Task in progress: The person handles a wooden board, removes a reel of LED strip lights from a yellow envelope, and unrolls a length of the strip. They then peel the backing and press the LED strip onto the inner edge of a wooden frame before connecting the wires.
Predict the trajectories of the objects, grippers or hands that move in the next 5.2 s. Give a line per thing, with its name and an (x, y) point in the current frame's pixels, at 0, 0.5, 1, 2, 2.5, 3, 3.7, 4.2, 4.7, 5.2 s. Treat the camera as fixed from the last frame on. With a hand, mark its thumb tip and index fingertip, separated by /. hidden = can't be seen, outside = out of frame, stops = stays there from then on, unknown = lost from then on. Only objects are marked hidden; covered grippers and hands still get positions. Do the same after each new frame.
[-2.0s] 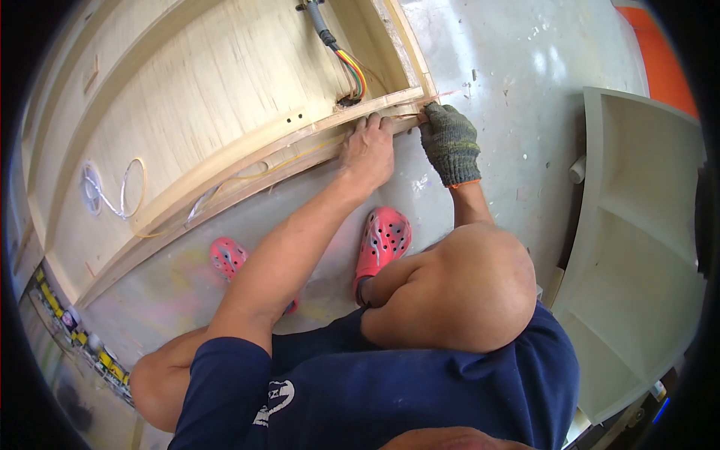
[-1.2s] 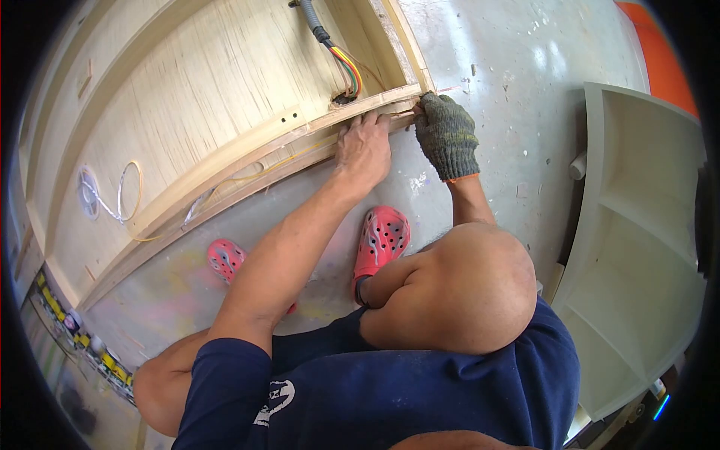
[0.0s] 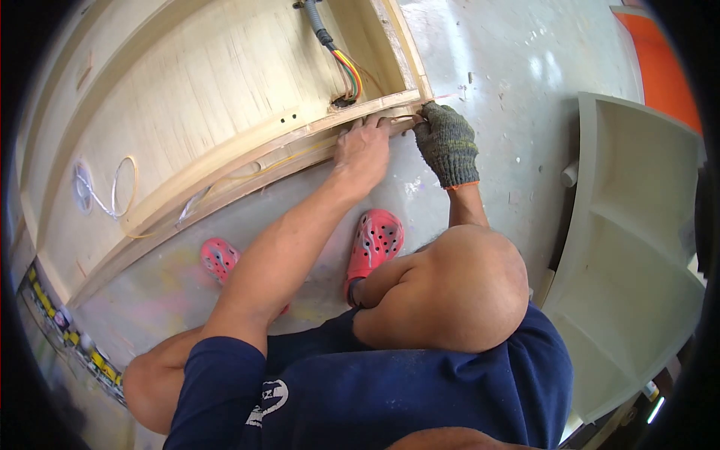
thin red-brown wire: (406, 116) (420, 114) (414, 115) (415, 113) (417, 118) (424, 108) (411, 112) (402, 109) (422, 111) (424, 111)
left hand: (377, 144)/(383, 124) (383, 151)/(387, 123) (386, 153)/(388, 122) (385, 154)/(389, 120) (383, 152)/(387, 120) (387, 155)/(387, 121) (386, 110)/(393, 112) (390, 113)/(398, 111) (391, 111)/(397, 113) (396, 118)/(394, 113)
right hand: (421, 122)/(426, 118) (431, 125)/(433, 119) (423, 125)/(428, 122) (426, 122)/(426, 110) (430, 130)/(428, 111) (443, 110)/(438, 92) (430, 130)/(433, 121) (417, 130)/(419, 122) (418, 145)/(414, 137) (407, 152)/(406, 139)

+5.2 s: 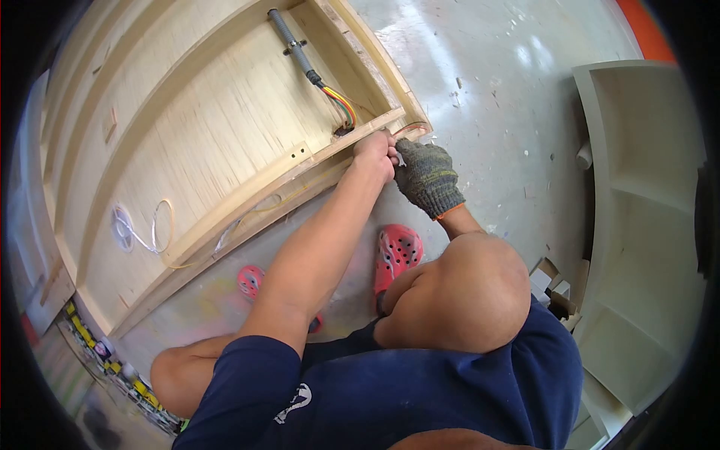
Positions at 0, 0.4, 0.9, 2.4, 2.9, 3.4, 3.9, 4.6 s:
thin red-brown wire: (413, 125) (410, 124) (393, 132) (390, 130) stops
right hand: (404, 166)/(401, 154) (408, 146)/(407, 139) (397, 136)/(402, 133) stops

